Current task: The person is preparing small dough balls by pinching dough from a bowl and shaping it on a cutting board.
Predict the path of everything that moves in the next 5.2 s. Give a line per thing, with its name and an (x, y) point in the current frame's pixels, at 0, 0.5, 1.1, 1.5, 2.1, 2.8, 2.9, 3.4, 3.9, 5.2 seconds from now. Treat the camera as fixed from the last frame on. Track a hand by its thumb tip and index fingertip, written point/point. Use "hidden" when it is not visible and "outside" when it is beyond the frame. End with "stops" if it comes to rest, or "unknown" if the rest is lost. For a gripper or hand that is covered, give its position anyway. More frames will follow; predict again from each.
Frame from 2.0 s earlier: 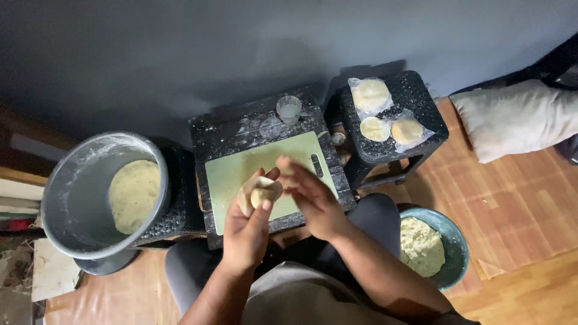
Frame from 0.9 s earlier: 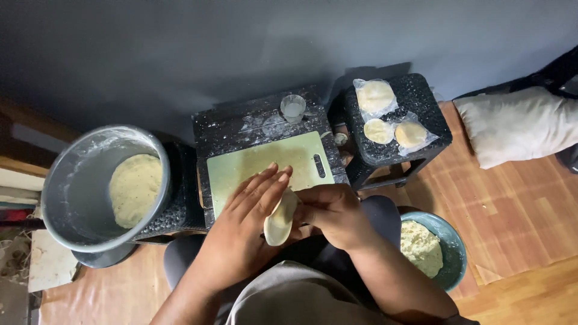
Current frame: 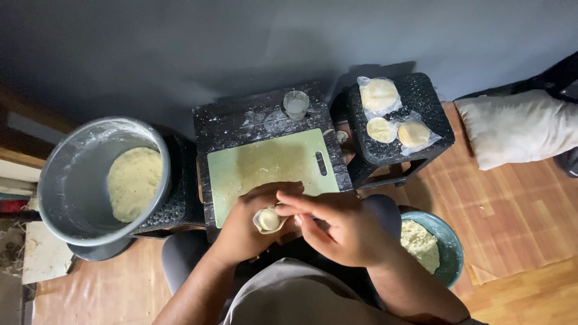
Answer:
left hand: (305, 221)/(299, 203) (302, 222)/(289, 214) (295, 216)/(291, 216) (298, 219)/(287, 220) (300, 222)/(289, 218) (295, 215)/(286, 212) (296, 215)/(289, 215) (293, 217)/(287, 215) (297, 218)/(288, 205) (281, 218)/(281, 212)
right hand: (304, 211)/(290, 191) (271, 244)/(276, 173) (272, 237)/(280, 165) (265, 241)/(274, 169) (276, 218)/(277, 176) (270, 228)/(268, 187) (269, 229)/(265, 189) (269, 228)/(267, 189) (272, 217)/(268, 184) (277, 213)/(276, 176)

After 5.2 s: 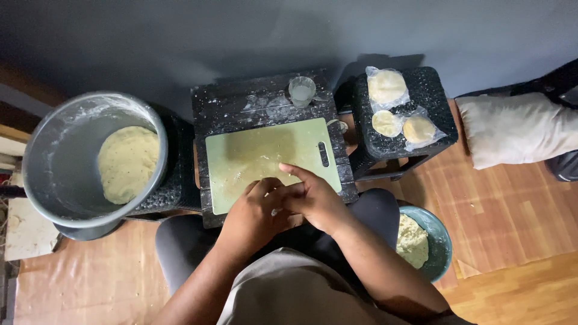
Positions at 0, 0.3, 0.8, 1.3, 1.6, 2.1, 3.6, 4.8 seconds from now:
small wrapped dumpling: (275, 211) (249, 178) (221, 143) (218, 141) hidden hidden (214, 137) (214, 137)
left hand: (283, 210)/(284, 204) (256, 180)/(246, 178) (219, 144)/(226, 138) (221, 142)/(215, 128) (223, 143)/(223, 131) (217, 140)/(222, 141) (223, 164)/(202, 151) (248, 187)/(245, 178)
right hand: (279, 204)/(280, 166) (295, 180)/(305, 162) (309, 184)/(312, 176) (309, 183)/(311, 176) (310, 183)/(312, 176) (310, 184)/(313, 176) (323, 172)/(337, 161) (391, 127)/(393, 128)

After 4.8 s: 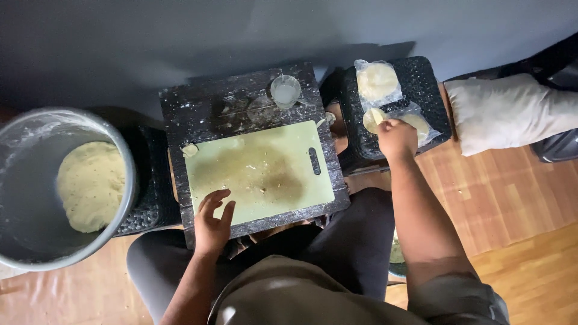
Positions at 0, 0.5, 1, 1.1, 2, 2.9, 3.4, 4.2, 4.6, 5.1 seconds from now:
round dumpling wrapper: (376, 119) (346, 132) (258, 203) (256, 205) (249, 198) (254, 199) (241, 204) (228, 191) (230, 201) (234, 197)
round dumpling wrapper: (376, 119) (346, 131) (261, 195) (259, 196) (305, 176) (382, 110) stops
left hand: (231, 203)/(227, 194) (261, 188)/(265, 177) (235, 205)/(263, 195) (233, 207)/(263, 197) (229, 198)/(244, 183) (247, 198)/(249, 182) (231, 198)/(234, 185) (206, 190)/(228, 179) (214, 195)/(222, 181) (218, 192)/(228, 180)
right hand: (381, 124)/(383, 125) (355, 150)/(355, 139) (270, 219)/(270, 200) (263, 224)/(268, 198) (319, 186)/(315, 186) (266, 203)/(267, 185) (256, 208)/(256, 194) (96, 228)/(82, 221) (91, 201)/(99, 208) (91, 201)/(93, 212)

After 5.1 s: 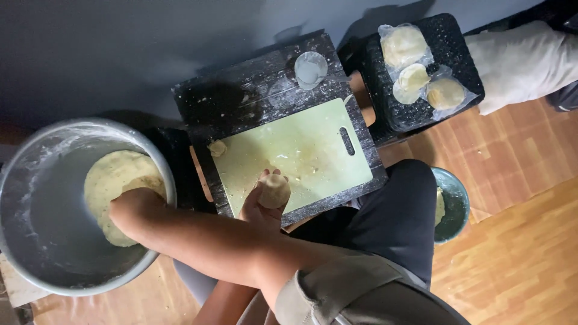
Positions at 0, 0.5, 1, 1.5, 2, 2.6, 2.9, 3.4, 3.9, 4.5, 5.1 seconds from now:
round dumpling wrapper: (274, 190) (274, 191) (275, 191) (276, 194) (279, 192) (271, 222) (282, 214) (283, 212) (286, 209) (280, 215) (285, 213)
small ball of dough filling: hidden hidden hidden hidden (112, 192) (284, 183) (343, 180) (362, 195) (356, 197) (358, 194) (374, 207)
left hand: (258, 187)/(263, 173) (260, 187)/(264, 172) (259, 186)/(264, 173) (263, 188)/(270, 176) (258, 197)/(266, 186) (258, 218)/(261, 204) (269, 211)/(272, 194) (268, 209)/(271, 190) (273, 206)/(274, 186) (265, 214)/(267, 192) (271, 211)/(273, 190)
right hand: (127, 214)/(131, 224) (126, 212)/(134, 224) (129, 215)/(134, 227) (142, 212)/(141, 227) (90, 174)/(95, 184) (327, 170)/(321, 152) (344, 173)/(331, 158) (366, 159)/(362, 189) (351, 175)/(339, 159) (360, 173)/(340, 171) (380, 164)/(370, 210)

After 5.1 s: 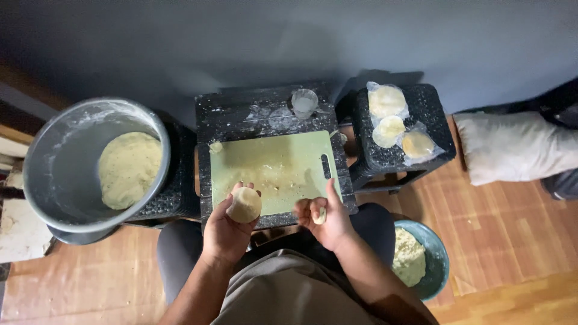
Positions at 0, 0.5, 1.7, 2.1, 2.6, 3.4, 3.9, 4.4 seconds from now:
small ball of dough filling: (320, 215) (309, 197) (332, 201) (325, 204) (326, 210) (326, 210) (306, 202) (314, 216)
right hand: (332, 179)/(315, 216) (310, 199)/(308, 176) (348, 176)/(327, 206) (327, 186)/(307, 187) (350, 183)/(323, 213) (334, 181)/(324, 210) (310, 198)/(303, 181) (311, 196)/(303, 196)

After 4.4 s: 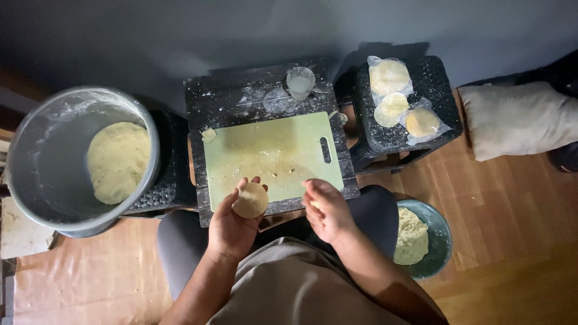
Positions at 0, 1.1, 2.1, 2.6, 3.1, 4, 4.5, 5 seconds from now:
round dumpling wrapper: (250, 200) (251, 201) (254, 265) (264, 224) (289, 235) (269, 210) (271, 191) (276, 194)
small ball of dough filling: (315, 204) (306, 191) hidden hidden (289, 229) (268, 209) (271, 190) hidden
left hand: (236, 192)/(245, 179) (236, 193)/(248, 178) (270, 269)/(263, 254) (259, 215)/(269, 192) (311, 262)/(286, 201) (282, 250)/(296, 162) (289, 183)/(292, 171) (290, 185)/(284, 183)
right hand: (312, 183)/(303, 184) (302, 199)/(291, 173) (288, 235)/(273, 222) (278, 224)/(282, 217) (302, 230)/(293, 209) (277, 202)/(265, 196) (292, 173)/(271, 156) (264, 207)/(261, 151)

